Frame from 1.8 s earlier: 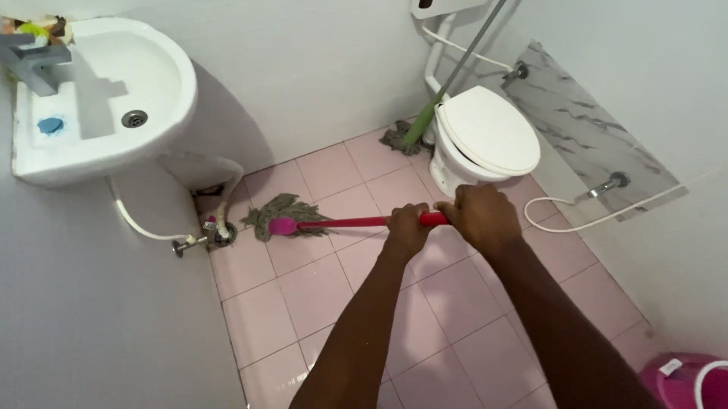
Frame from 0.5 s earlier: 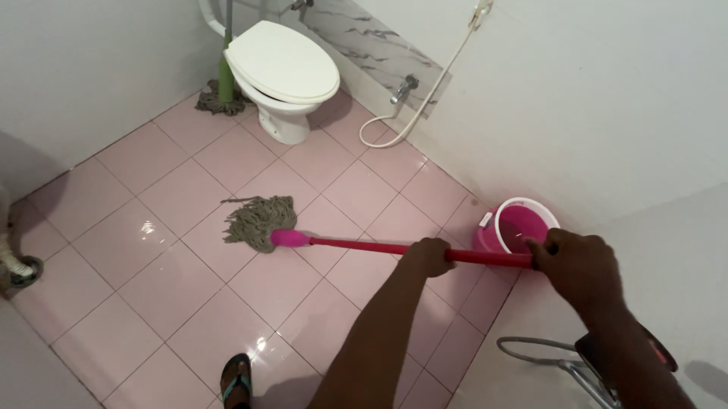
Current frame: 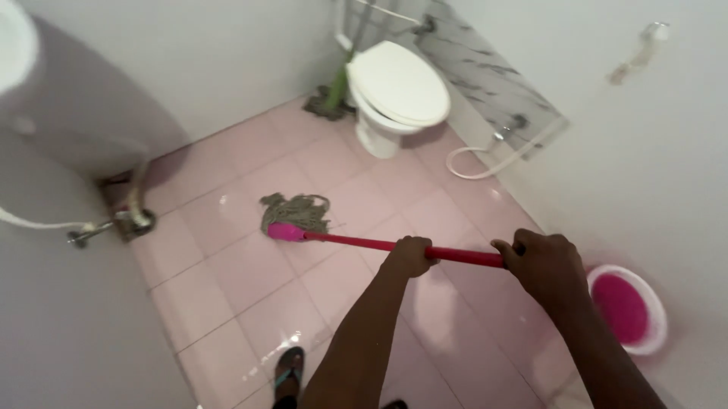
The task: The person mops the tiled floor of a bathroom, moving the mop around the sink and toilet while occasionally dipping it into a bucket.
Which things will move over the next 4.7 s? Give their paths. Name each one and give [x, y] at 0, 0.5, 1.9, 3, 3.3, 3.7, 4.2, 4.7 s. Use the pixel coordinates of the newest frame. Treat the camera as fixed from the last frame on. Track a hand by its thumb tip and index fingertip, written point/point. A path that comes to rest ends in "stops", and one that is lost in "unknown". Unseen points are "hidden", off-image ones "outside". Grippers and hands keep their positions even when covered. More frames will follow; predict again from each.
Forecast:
red-handled string mop with pink socket: [364, 242] [217, 200] [443, 282] [186, 223] [230, 224] [338, 271] [465, 400] [379, 359]
left hand: [438, 263]/[427, 258] [289, 204]/[282, 201] [555, 326]/[527, 309] [266, 228]/[255, 228] [314, 229]/[306, 229] [428, 290]/[418, 289] outside [463, 396]/[451, 389]
right hand: [494, 245]/[521, 261] [292, 184]/[316, 178] [664, 322]/[679, 349] [253, 221]/[273, 224] [329, 219]/[350, 235] [497, 325]/[517, 358] outside outside

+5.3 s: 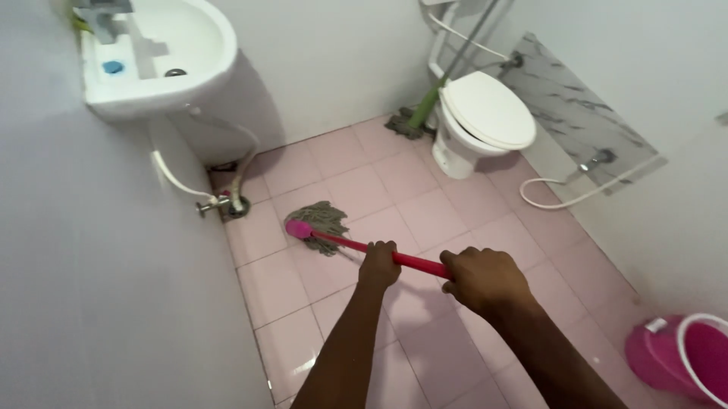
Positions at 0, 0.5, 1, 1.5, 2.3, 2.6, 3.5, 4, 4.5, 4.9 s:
red-handled string mop with pink socket: [347, 243] [309, 230] [390, 252] [512, 363] [407, 314] [340, 267] [390, 271] [511, 368] [443, 358] [336, 285]
left hand: [392, 260]/[392, 254] [351, 248]/[345, 242] [447, 277]/[443, 271] outside/[580, 401] [474, 373]/[463, 358] [389, 303]/[387, 289] [448, 305]/[446, 296] outside outside/[507, 403] [394, 310]/[386, 295]
right hand: [446, 288]/[455, 271] [391, 262]/[392, 254] [520, 316]/[538, 312] outside outside [441, 333]/[464, 346] [524, 340]/[539, 352] outside outside [446, 343]/[465, 343]

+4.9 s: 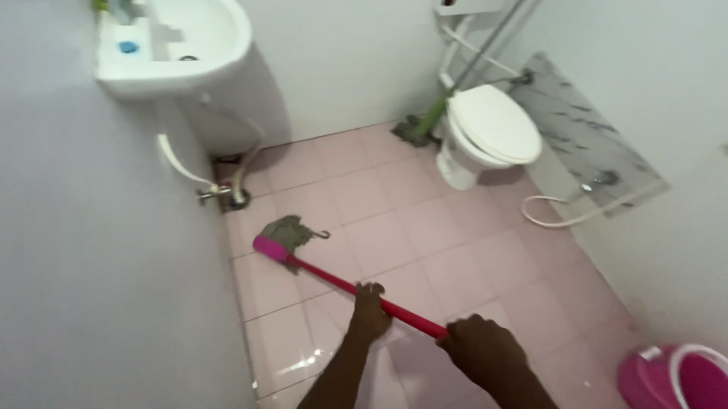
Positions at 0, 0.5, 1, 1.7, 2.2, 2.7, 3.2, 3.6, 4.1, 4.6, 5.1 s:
red-handled string mop with pink socket: [332, 278] [294, 222] [331, 201] [353, 169] [373, 156] [427, 110] [499, 74] [493, 86] [441, 95] [478, 61] [495, 91]
left hand: [388, 310]/[382, 294] [352, 250]/[347, 243] [390, 223]/[380, 217] [397, 166]/[387, 171] [411, 142]/[400, 150] [452, 98]/[447, 109] [531, 82]/[521, 86] [537, 96]/[529, 100] [487, 106]/[482, 109] [527, 74]/[523, 75] [551, 101]/[540, 100]
right hand: [438, 344]/[457, 345] [381, 251]/[405, 259] [456, 223]/[462, 213] [461, 116]/[450, 118] [470, 78]/[456, 84] [541, 40]/[523, 45] [624, 16]/[621, 11] [618, 37]/[618, 38] [561, 52]/[561, 53] [614, 34]/[617, 38] [630, 69]/[636, 66]

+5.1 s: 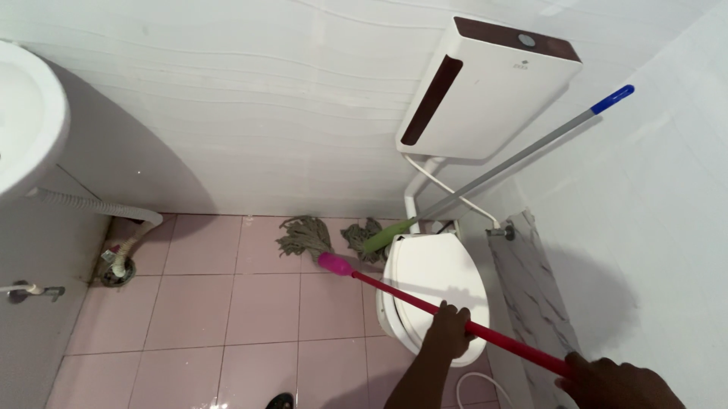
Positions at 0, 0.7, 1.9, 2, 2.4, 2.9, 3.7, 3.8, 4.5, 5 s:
red-handled string mop with pink socket: [406, 298] [421, 303] [241, 255] [259, 240] [335, 238] [355, 262] [225, 246] [221, 246] [339, 238] [312, 243]
left hand: [478, 336]/[466, 326] [494, 346]/[480, 336] [316, 250]/[306, 246] [336, 237]/[327, 234] [419, 251]/[402, 245] [436, 282]/[421, 276] [297, 249]/[289, 246] [294, 245]/[284, 242] [422, 247]/[413, 241] [380, 254]/[376, 252]
right hand: [570, 385]/[584, 377] [580, 399]/[597, 395] [355, 260]/[366, 247] [383, 251]/[396, 237] [487, 272]/[503, 264] [498, 292]/[506, 281] [320, 244]/[333, 239] [322, 241]/[329, 232] [507, 239]/[522, 224] [429, 239]/[451, 239]

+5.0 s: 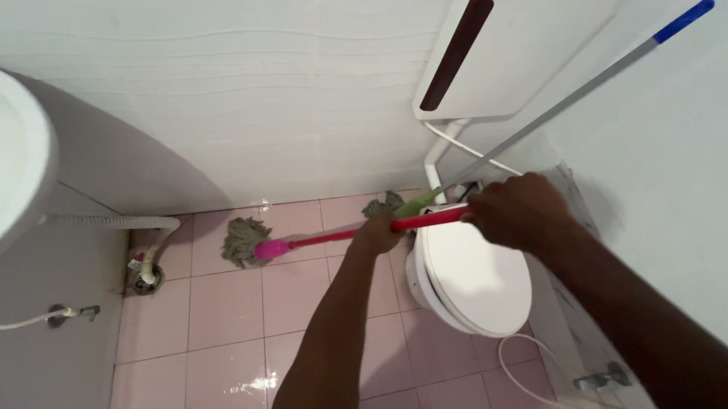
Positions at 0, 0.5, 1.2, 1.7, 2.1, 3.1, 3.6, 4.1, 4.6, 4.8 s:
red-handled string mop with pink socket: [333, 236] [275, 242] [436, 244] [391, 217] [280, 205] [341, 218] [416, 248] [348, 247] [234, 260] [212, 259]
left hand: [406, 235]/[402, 233] [333, 233]/[325, 231] [525, 255]/[513, 248] [452, 235]/[443, 232] [333, 209]/[329, 206] [422, 209]/[416, 210] [503, 256]/[487, 250] [431, 241]/[425, 237] [311, 230]/[306, 238] [290, 236]/[286, 237]
right hand: [467, 223]/[492, 219] [390, 235]/[395, 223] [635, 274]/[637, 255] [524, 252]/[524, 237] [384, 213]/[383, 200] [511, 211]/[505, 193] [606, 277]/[604, 257] [502, 253]/[504, 231] [334, 239]/[344, 236] [313, 249]/[322, 239]

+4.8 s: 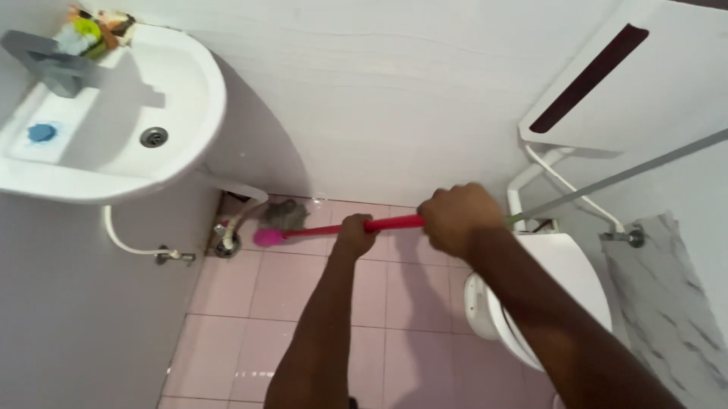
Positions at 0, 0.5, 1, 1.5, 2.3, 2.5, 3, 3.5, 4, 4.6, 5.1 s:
red-handled string mop with pink socket: [321, 231] [387, 243] [515, 328] [460, 358] [319, 298] [339, 299] [476, 363] outside outside [276, 338] [316, 355]
left hand: [380, 228]/[375, 229] [453, 243]/[447, 240] [600, 342]/[580, 333] [538, 393]/[523, 382] [386, 304]/[378, 301] [413, 305]/[405, 304] [571, 396]/[557, 388] outside outside [352, 339]/[344, 340] [400, 359]/[391, 354]
right hand: [434, 234]/[440, 228] [548, 268]/[540, 248] outside outside [431, 363]/[441, 341] [471, 376]/[479, 352] outside outside outside outside outside

